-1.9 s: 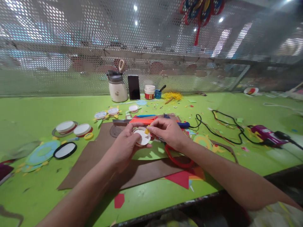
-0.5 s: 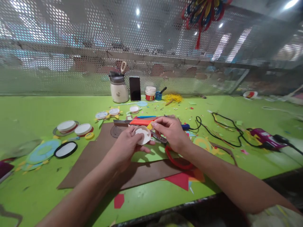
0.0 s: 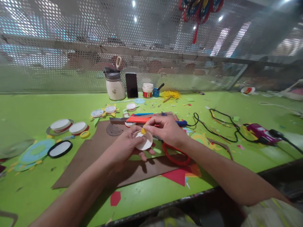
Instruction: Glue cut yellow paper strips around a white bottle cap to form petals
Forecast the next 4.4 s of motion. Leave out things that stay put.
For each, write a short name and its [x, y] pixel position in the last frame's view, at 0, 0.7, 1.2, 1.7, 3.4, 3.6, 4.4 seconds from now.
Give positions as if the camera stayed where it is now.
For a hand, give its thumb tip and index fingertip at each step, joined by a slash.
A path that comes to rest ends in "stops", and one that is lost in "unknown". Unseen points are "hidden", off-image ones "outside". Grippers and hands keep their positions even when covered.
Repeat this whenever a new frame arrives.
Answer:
white bottle cap: [144, 141] [137, 133] [143, 137] [145, 138] hidden hidden [139, 136]
bunch of yellow paper pieces: [143, 131] [148, 122] [148, 121] [145, 130] hidden hidden [137, 125]
left hand: [151, 139]/[150, 133] [142, 129]/[138, 124] [147, 132]/[144, 128] [149, 136]/[152, 134] unknown
right hand: [145, 128]/[146, 131] [149, 120]/[151, 123] [148, 120]/[150, 123] [146, 127]/[147, 131] [182, 112]/[182, 111] [176, 126]/[167, 117] [173, 134]/[172, 140]

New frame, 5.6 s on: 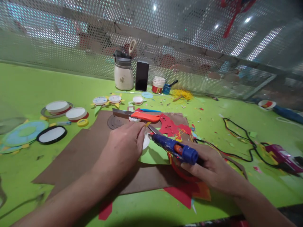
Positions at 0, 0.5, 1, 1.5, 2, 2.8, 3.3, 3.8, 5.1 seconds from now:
blue hot glue gun: [174, 148] [173, 149] [173, 150] [173, 151] [172, 152] [171, 153] [171, 154] [174, 156] [174, 156]
right hand: [180, 164]/[182, 165] [180, 163]/[183, 166] [180, 164]/[179, 163] [179, 164]/[177, 161] [178, 163]/[176, 160] [179, 167]/[181, 165] [179, 166]/[178, 163] [185, 170]/[179, 164] [187, 170]/[185, 168]

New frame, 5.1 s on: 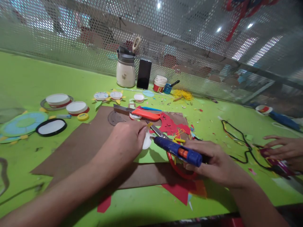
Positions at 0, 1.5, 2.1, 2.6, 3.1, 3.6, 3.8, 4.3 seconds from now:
blue hot glue gun: [178, 151] [182, 153] [183, 154] [183, 151] [183, 151] [183, 149] [184, 148] [187, 142]
left hand: [146, 129]/[146, 135] [147, 129]/[146, 139] [148, 130]/[145, 141] [150, 131]/[148, 140] [150, 130]/[151, 134] stops
right hand: [187, 167]/[184, 165] [191, 168]/[190, 167] [191, 169]/[188, 167] [192, 168]/[190, 166] [190, 168]/[190, 167] [192, 166]/[193, 168] [193, 165]/[194, 168] [195, 157]/[194, 164]

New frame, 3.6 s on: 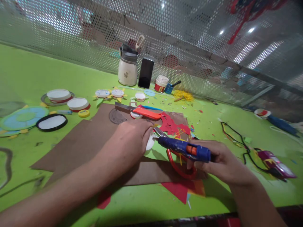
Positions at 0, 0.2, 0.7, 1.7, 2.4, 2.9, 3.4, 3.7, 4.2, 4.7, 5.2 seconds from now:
white bottle cap: [150, 143] [150, 143] [150, 142] [155, 143] [158, 147] [159, 148] [158, 147] [156, 140] [156, 142] [156, 143] [156, 145]
bunch of yellow paper pieces: [155, 126] [155, 126] [155, 125] [159, 125] [162, 129] [162, 129] [163, 132] [156, 123] stops
blue hot glue gun: [184, 148] [185, 148] [188, 142] hidden [187, 129] stops
left hand: [154, 128]/[154, 135] [154, 129]/[154, 134] [154, 129]/[154, 134] [164, 132]/[162, 136] [170, 137]/[167, 139] [171, 136]/[166, 140] [167, 132]/[163, 142] [157, 128]/[157, 129] [153, 128]/[156, 130] stops
right hand: [192, 165]/[193, 167] [193, 165]/[194, 167] [195, 157]/[195, 163] [176, 131]/[173, 131] [166, 130]/[168, 133] [165, 131]/[167, 135] [167, 132]/[170, 134] [169, 132]/[170, 135] [166, 137]/[166, 144] [165, 138]/[165, 147] [163, 141]/[167, 147]

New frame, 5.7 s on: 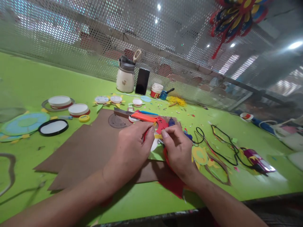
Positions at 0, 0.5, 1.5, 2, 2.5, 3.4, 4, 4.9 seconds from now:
white bottle cap: [154, 144] [154, 146] [155, 143] [155, 141] [155, 140] [155, 141] [155, 142] [159, 151]
bunch of yellow paper pieces: [154, 125] [157, 125] [156, 124] [155, 123] [155, 123] [155, 124] [157, 128] [160, 137]
single yellow paper petal: [159, 136] [163, 137] [162, 136] [161, 134] [163, 134] [160, 135] [164, 141] [169, 152]
left hand: [153, 130]/[156, 132] [154, 132]/[158, 133] [154, 131]/[157, 131] [154, 130]/[155, 128] [154, 128]/[155, 125] [154, 129]/[154, 127] [162, 132]/[160, 134] [170, 140]/[167, 150]
right hand: [163, 133]/[163, 136] [158, 136]/[158, 139] [157, 137]/[158, 139] [158, 137]/[159, 138] [160, 135]/[162, 140] [158, 139]/[160, 142] [167, 126]/[164, 129] [161, 135]/[161, 137]

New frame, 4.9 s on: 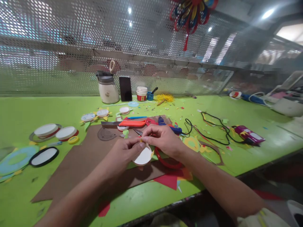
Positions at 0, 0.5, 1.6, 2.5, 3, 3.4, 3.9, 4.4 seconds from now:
white bottle cap: [143, 155] [136, 149] [132, 151] [121, 140] [121, 147] [121, 148] stops
bunch of yellow paper pieces: [142, 141] [136, 135] [133, 137] [125, 130] [124, 134] hidden hidden hidden
single yellow paper petal: [152, 153] hidden [141, 150] hidden hidden hidden hidden [129, 150]
red and yellow handled scissors: [164, 157] [164, 157] [164, 157] [163, 150] [178, 146] [150, 114] [134, 109] [132, 108]
left hand: [150, 143]/[152, 152] [142, 136]/[142, 143] [139, 138]/[138, 148] [130, 134]/[130, 133] [128, 141]/[126, 144] [125, 143]/[120, 146] stops
right hand: [142, 140]/[144, 141] [151, 125]/[151, 129] [145, 104]/[146, 101] [170, 158]/[159, 145] [178, 151]/[166, 136] [145, 108]/[147, 113] [131, 99]/[133, 109] [125, 106]/[125, 108]

